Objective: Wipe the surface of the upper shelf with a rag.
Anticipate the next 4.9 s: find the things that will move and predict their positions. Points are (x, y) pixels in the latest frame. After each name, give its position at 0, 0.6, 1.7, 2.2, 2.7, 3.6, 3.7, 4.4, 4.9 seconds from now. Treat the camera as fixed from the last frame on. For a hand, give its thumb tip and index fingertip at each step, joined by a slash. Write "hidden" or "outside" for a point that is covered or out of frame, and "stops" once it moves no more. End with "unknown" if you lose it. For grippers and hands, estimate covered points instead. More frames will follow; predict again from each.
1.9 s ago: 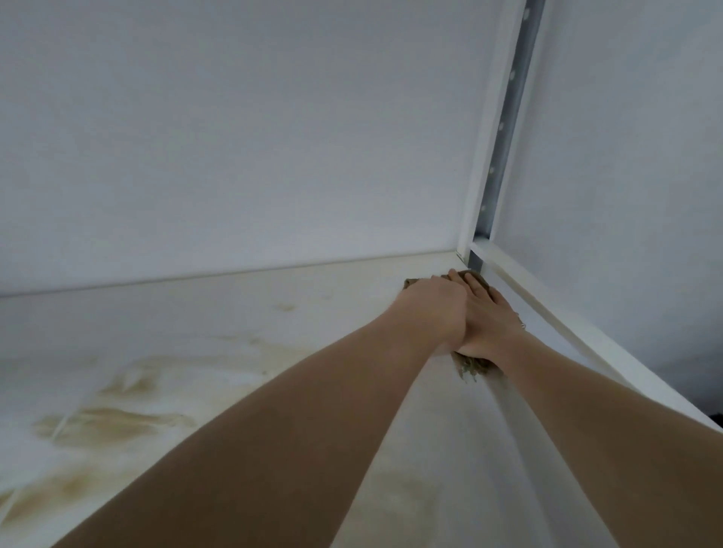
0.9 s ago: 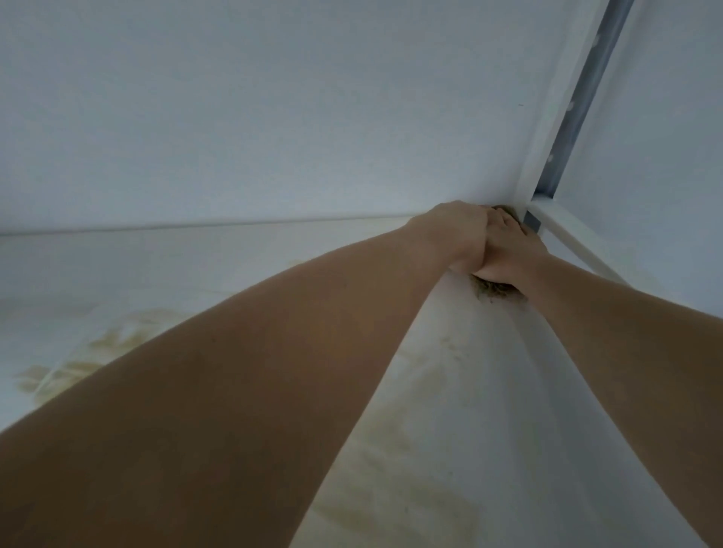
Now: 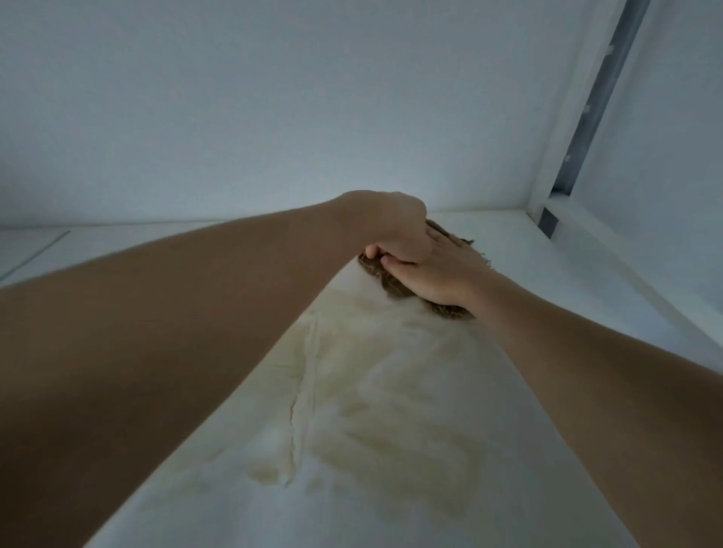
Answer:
brown frayed rag: (420, 271) (449, 249) (344, 253) (495, 253) (450, 246) (522, 271) (511, 278) (378, 307) (571, 337)
left hand: (404, 244)/(396, 255) (285, 242)/(275, 247) (256, 231)/(275, 240) (289, 227)/(309, 215) (398, 252)/(380, 212) (363, 250)/(358, 231) (335, 245)/(339, 231) (285, 237)/(315, 218) (318, 252)/(354, 230)
right hand: (386, 252)/(386, 228) (414, 229)/(432, 210) (310, 239)/(316, 217) (465, 234)/(483, 215) (421, 230)/(421, 211) (491, 250)/(506, 228) (477, 257)/(491, 233) (346, 285)/(350, 256) (538, 305)/(552, 272)

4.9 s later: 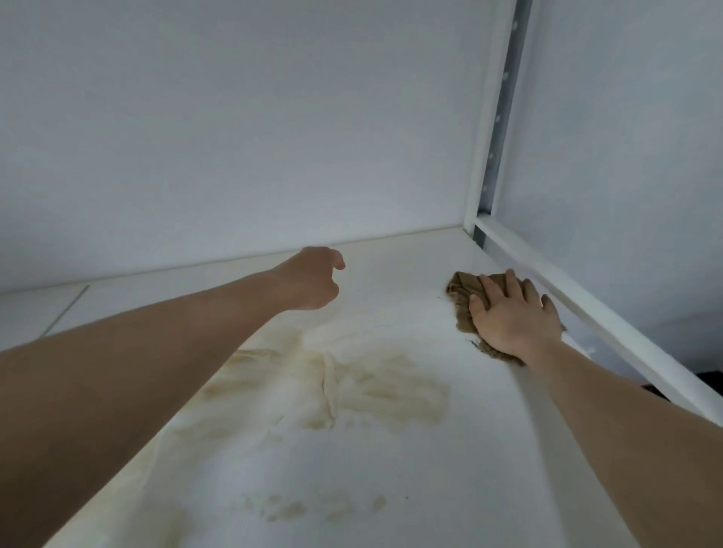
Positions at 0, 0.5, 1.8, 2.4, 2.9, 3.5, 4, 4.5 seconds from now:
brown frayed rag: (500, 314) (374, 329) (372, 292) (469, 293) (402, 356) (510, 382) (379, 425) (551, 391)
left hand: (321, 277)/(342, 258) (254, 284)/(279, 273) (288, 275)/(306, 276) (330, 286)/(345, 284) (289, 369)/(308, 334) (254, 497)/(232, 433) (244, 505)/(232, 490) (256, 538)/outside
right hand: (476, 295)/(483, 272) (344, 317)/(348, 289) (347, 281)/(353, 261) (441, 280)/(448, 259) (366, 344)/(371, 311) (476, 361)/(484, 329) (340, 414)/(341, 367) (518, 369)/(521, 334)

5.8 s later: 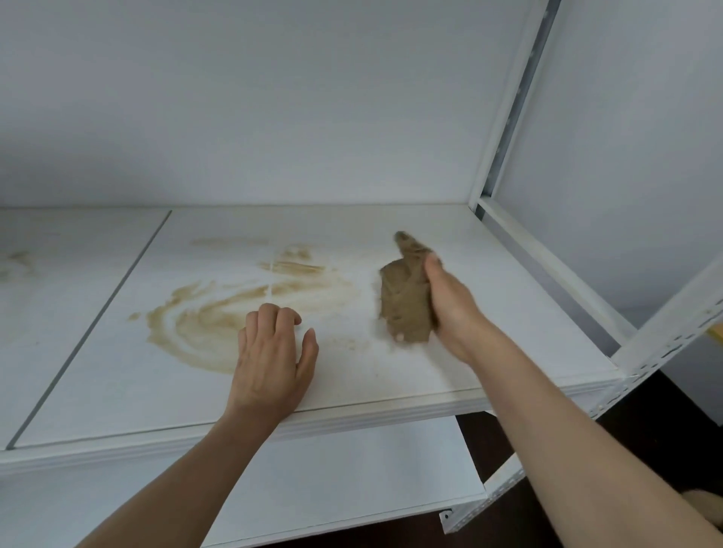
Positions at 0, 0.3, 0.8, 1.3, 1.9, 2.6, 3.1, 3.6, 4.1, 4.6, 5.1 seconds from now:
brown frayed rag: (408, 294) (425, 328) (463, 298) (379, 324) (389, 332) (478, 333) (469, 333) (469, 292) (491, 267) (411, 254) (401, 232)
left hand: (308, 330)/(297, 327) (308, 332)/(297, 327) (310, 331)/(300, 328) (301, 327)/(293, 323) (256, 333)/(245, 327) (290, 349)/(268, 333) (380, 302)/(377, 284) (346, 300)/(359, 271) (337, 258)/(352, 226) (325, 230)/(328, 212) (301, 218)/(310, 206)
right hand: (429, 256)/(402, 262) (446, 291)/(452, 270) (435, 281)/(445, 265) (354, 312)/(348, 286) (359, 319)/(365, 291) (447, 318)/(454, 295) (439, 320)/(440, 293) (447, 276)/(461, 260) (470, 254)/(476, 239) (392, 245)/(387, 230) (381, 224)/(384, 210)

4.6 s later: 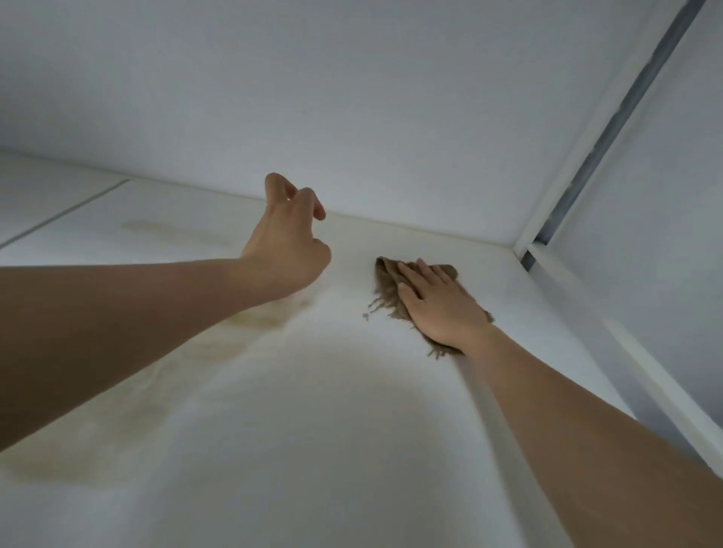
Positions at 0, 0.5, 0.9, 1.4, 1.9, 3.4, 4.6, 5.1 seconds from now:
brown frayed rag: (427, 301) (419, 267) (461, 265) (448, 252) (342, 235) (350, 282) (225, 327) (323, 336)
left hand: (304, 240)/(315, 216) (275, 217)/(294, 202) (305, 213)/(325, 201) (251, 201)/(268, 189) (172, 190)/(185, 180) (59, 241)/(78, 215) outside outside
right hand: (402, 282)/(400, 260) (395, 250)/(403, 234) (448, 250)/(447, 240) (427, 236)/(455, 236) (317, 222)/(336, 210) (320, 263)/(328, 245) (187, 300)/(210, 270) (288, 308)/(315, 285)

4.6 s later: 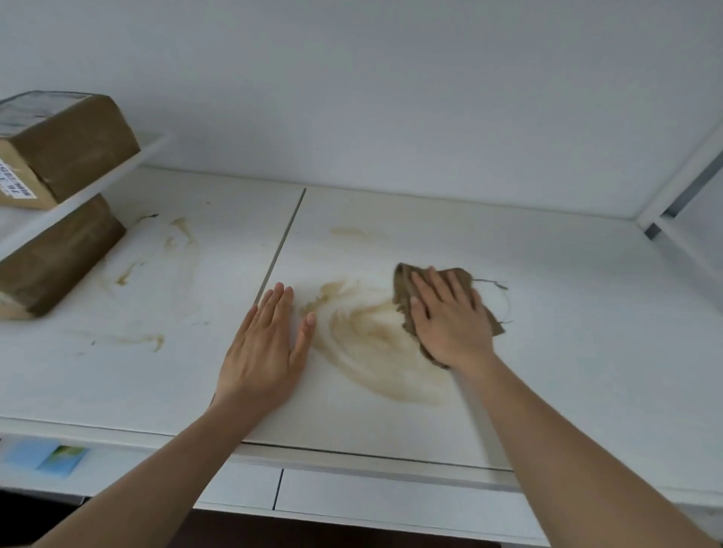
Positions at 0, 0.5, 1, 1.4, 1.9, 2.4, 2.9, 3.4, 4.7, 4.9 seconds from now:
brown frayed rag: (442, 311) (508, 315) (493, 363) (451, 327) (539, 367) (416, 385) (438, 357) (481, 335) (424, 309) (398, 299)
left hand: (309, 316)/(286, 280) (310, 315)/(290, 284) (302, 336)/(287, 302) (291, 353)/(271, 318) (290, 354)/(274, 323) (280, 349)/(275, 322) (270, 352)/(278, 327) (261, 354)/(282, 292) (269, 324)/(263, 279) (265, 328)/(266, 281)
right hand: (417, 294)/(416, 268) (480, 295)/(489, 274) (470, 345)/(462, 312) (425, 311)/(427, 282) (512, 344)/(522, 319) (390, 360)/(406, 326) (409, 330)/(434, 306) (450, 309)/(473, 290) (400, 287)/(415, 265) (371, 278)/(389, 258)

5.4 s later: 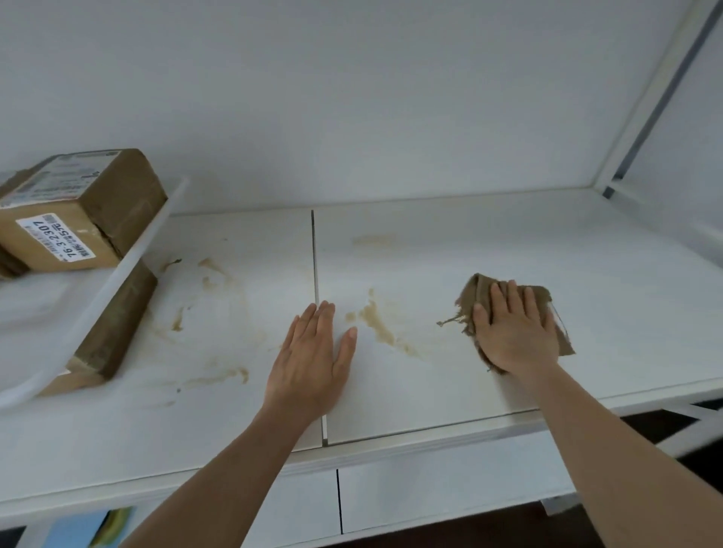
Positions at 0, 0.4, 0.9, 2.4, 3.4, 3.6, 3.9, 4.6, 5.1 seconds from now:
brown frayed rag: (509, 321) (487, 363) (488, 373) (480, 345) (473, 354) (473, 341) (484, 323) (436, 397) (421, 382)
left hand: (350, 328)/(329, 296) (360, 340)/(344, 309) (401, 378)/(371, 352) (493, 328)/(473, 334) (471, 307)/(466, 296) (451, 306)/(451, 292) (370, 305)/(388, 285) (428, 406)/(419, 395) (414, 377)/(370, 337)
right hand: (480, 304)/(494, 281) (460, 348)/(463, 312) (473, 354)/(462, 329) (499, 310)/(491, 284) (481, 304)/(468, 302) (492, 297)/(472, 295) (567, 267)/(547, 274) (460, 378)/(448, 367) (427, 366)/(419, 326)

